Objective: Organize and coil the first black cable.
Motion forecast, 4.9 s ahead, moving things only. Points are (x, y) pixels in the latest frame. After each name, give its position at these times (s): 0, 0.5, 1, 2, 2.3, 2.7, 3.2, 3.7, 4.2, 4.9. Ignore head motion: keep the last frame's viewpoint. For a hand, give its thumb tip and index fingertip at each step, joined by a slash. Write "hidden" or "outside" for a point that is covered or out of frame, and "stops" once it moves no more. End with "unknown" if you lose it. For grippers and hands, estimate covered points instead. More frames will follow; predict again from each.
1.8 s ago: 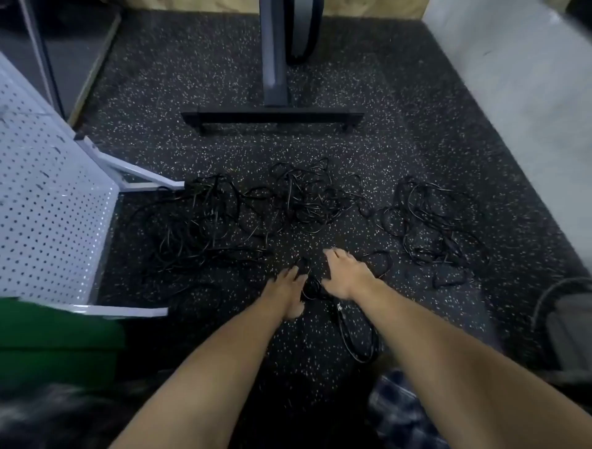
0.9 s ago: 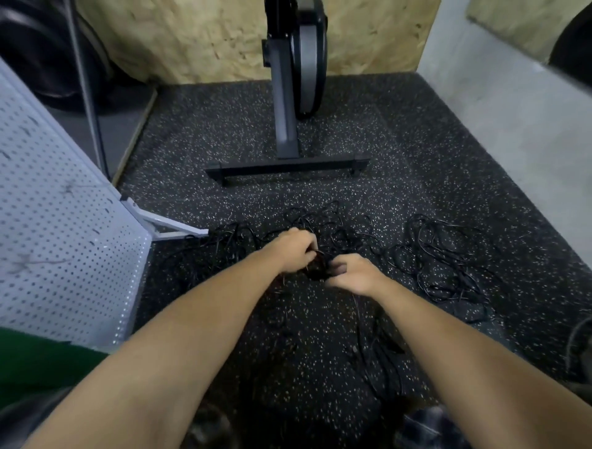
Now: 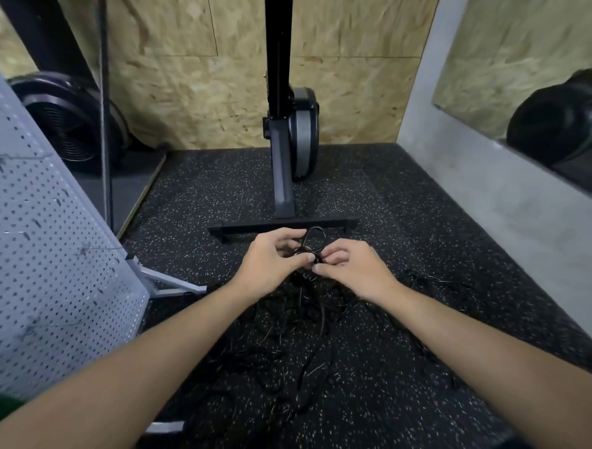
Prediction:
black power cable: (310, 264) (313, 257) (323, 259) (310, 265) (315, 257) (306, 258) (304, 253) (315, 255) (304, 266) (311, 244)
left hand: (313, 258)/(306, 233) (311, 248)/(304, 248) (310, 247)/(308, 235) (289, 254)/(274, 260) (313, 250)/(308, 242) (289, 231)/(300, 239) (272, 274)/(246, 286) (314, 263)/(300, 274) (278, 278)/(273, 292) (287, 259)/(278, 278)
right hand: (312, 269)/(320, 259) (321, 243)/(323, 253) (332, 234)/(338, 252) (326, 245)/(324, 245) (324, 243)/(317, 242) (321, 254)/(313, 253) (360, 233)/(351, 239) (321, 266)/(317, 262) (331, 276)/(326, 273) (341, 268)/(337, 252)

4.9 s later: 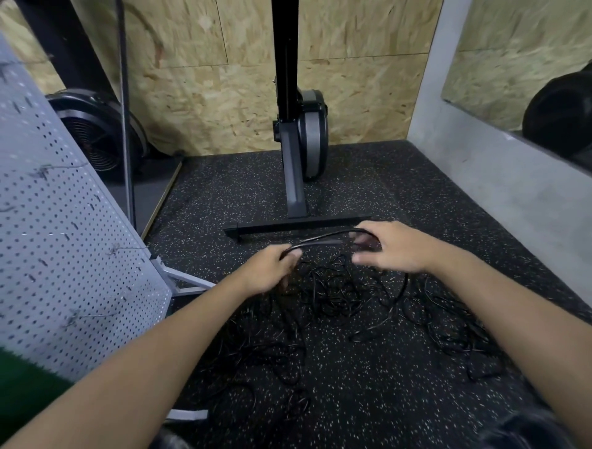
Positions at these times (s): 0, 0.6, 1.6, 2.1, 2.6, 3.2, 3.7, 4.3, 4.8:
black power cable: (322, 237) (320, 255) (323, 243) (321, 255) (329, 223) (342, 241) (331, 246) (332, 210) (347, 231)
left hand: (300, 253)/(292, 270) (286, 270)/(279, 279) (296, 264)/(280, 274) (318, 264)/(301, 269) (294, 232)/(300, 238) (313, 233)/(309, 236) (330, 258)/(314, 230) (317, 227)/(322, 245) (348, 250)/(335, 266)
right hand: (351, 259)/(347, 244) (352, 267)/(350, 254) (353, 267)/(357, 263) (338, 253)/(334, 251) (351, 224)/(359, 227) (349, 212)/(353, 233) (337, 211)/(324, 228) (363, 195)/(350, 206) (332, 224)/(331, 230)

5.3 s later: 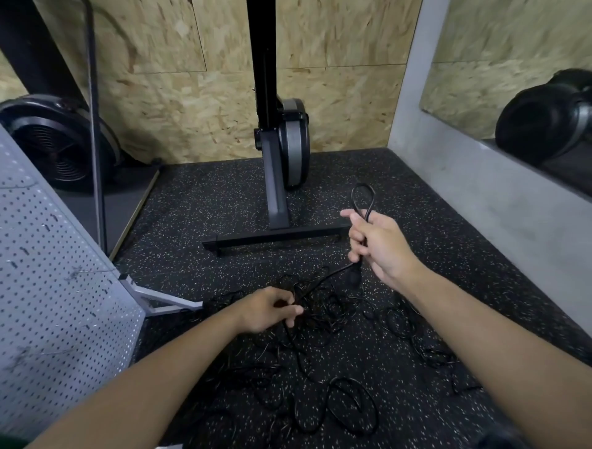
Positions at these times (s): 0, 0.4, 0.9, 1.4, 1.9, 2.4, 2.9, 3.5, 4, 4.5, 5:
black power cable: (333, 274) (338, 276) (328, 282) (316, 269) (321, 279) (322, 279) (319, 286) (315, 281) (313, 282) (306, 280) (318, 253)
left hand: (303, 306)/(291, 321) (291, 286)/(285, 300) (315, 281)/(306, 286) (306, 258)/(303, 261) (308, 265)/(310, 251) (317, 289)/(317, 256) (306, 280)/(308, 274) (291, 267)/(294, 261) (285, 253)/(287, 252) (282, 260)/(272, 285) (284, 259)/(302, 251)
right hand: (352, 218)/(341, 216) (359, 218)/(350, 223) (333, 248)/(327, 250) (306, 275)/(304, 281) (309, 290)/(309, 288) (317, 286)/(316, 295) (318, 303)/(315, 299) (309, 289)/(313, 298) (307, 293)/(312, 300) (301, 280)/(314, 299) (319, 249)/(318, 265)

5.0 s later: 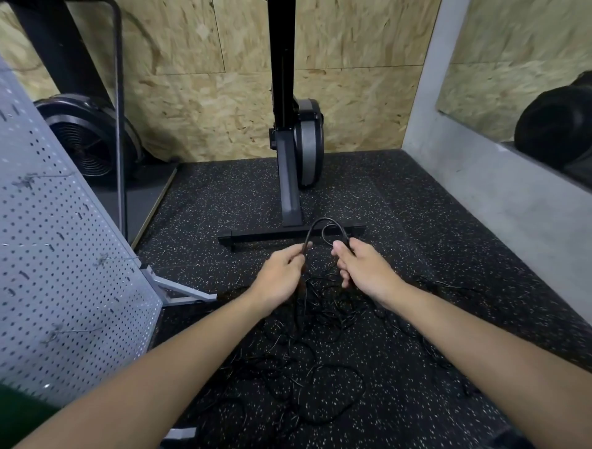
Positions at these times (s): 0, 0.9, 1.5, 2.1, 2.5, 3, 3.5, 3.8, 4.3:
black power cable: (333, 245) (341, 254) (361, 242) (350, 253) (341, 265) (341, 275) (334, 273) (336, 283) (335, 287)
left hand: (299, 251)/(317, 243) (321, 256)/(315, 263) (333, 288)/(329, 314) (334, 289)/(317, 291) (320, 283)/(321, 278) (325, 280)/(317, 266) (320, 273)/(318, 286) (319, 279)/(323, 278) (324, 268)/(325, 264)
right hand: (333, 242)/(333, 258) (322, 246)/(320, 260) (351, 217)/(347, 231) (333, 231)/(330, 259) (322, 265)/(325, 275) (328, 291)/(333, 299) (323, 289)/(322, 289) (337, 302)/(340, 304) (322, 309)/(342, 317)

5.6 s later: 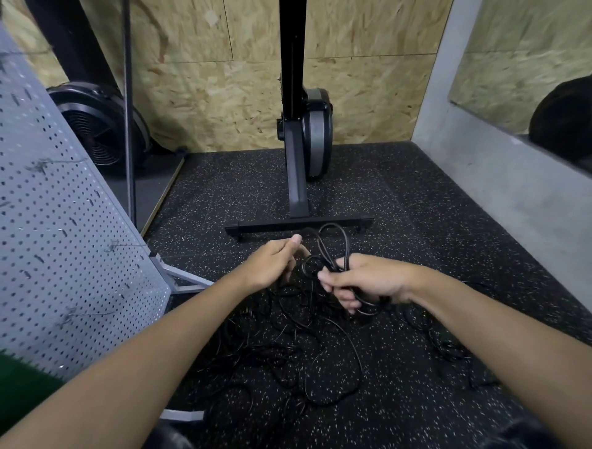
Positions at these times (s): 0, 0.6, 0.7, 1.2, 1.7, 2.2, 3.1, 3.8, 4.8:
black power cable: (337, 267) (356, 246) (358, 245) (355, 242) (365, 238) (357, 246) (334, 277) (336, 282) (351, 252)
left hand: (299, 236)/(308, 258) (325, 255)/(333, 257) (329, 257)/(338, 261) (344, 277)/(345, 281) (339, 306)/(339, 312) (332, 288)/(316, 279) (328, 286)/(316, 247) (324, 283)/(312, 282) (328, 270)/(328, 282)
right hand: (316, 278)/(330, 291) (331, 239)/(338, 269) (331, 239)/(336, 267) (331, 235)/(338, 262) (342, 225)/(347, 267) (326, 250)/(340, 258) (332, 300)/(345, 302) (337, 308)/(345, 311) (326, 247)/(334, 266)

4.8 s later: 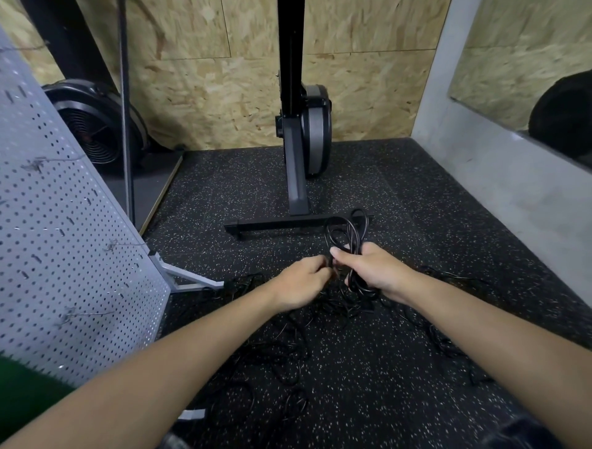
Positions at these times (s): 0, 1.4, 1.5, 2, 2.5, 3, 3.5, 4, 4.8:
black power cable: (352, 250) (357, 244) (349, 254) (340, 270) (354, 263) (361, 249) (361, 241) (350, 246) (338, 267)
left hand: (329, 268)/(329, 279) (326, 276)/(320, 274) (328, 267)/(325, 264) (336, 261)/(311, 260) (297, 246)/(283, 267) (322, 249)/(323, 266) (341, 268)/(348, 282) (326, 251)/(321, 207) (332, 259)/(328, 245)
right hand: (327, 245)/(335, 264) (325, 259)/(348, 264) (323, 279)/(332, 274) (331, 290)/(339, 302) (332, 274)/(331, 285) (333, 244)/(340, 268) (334, 246)/(340, 254) (336, 267)/(346, 267) (338, 297)/(331, 265)

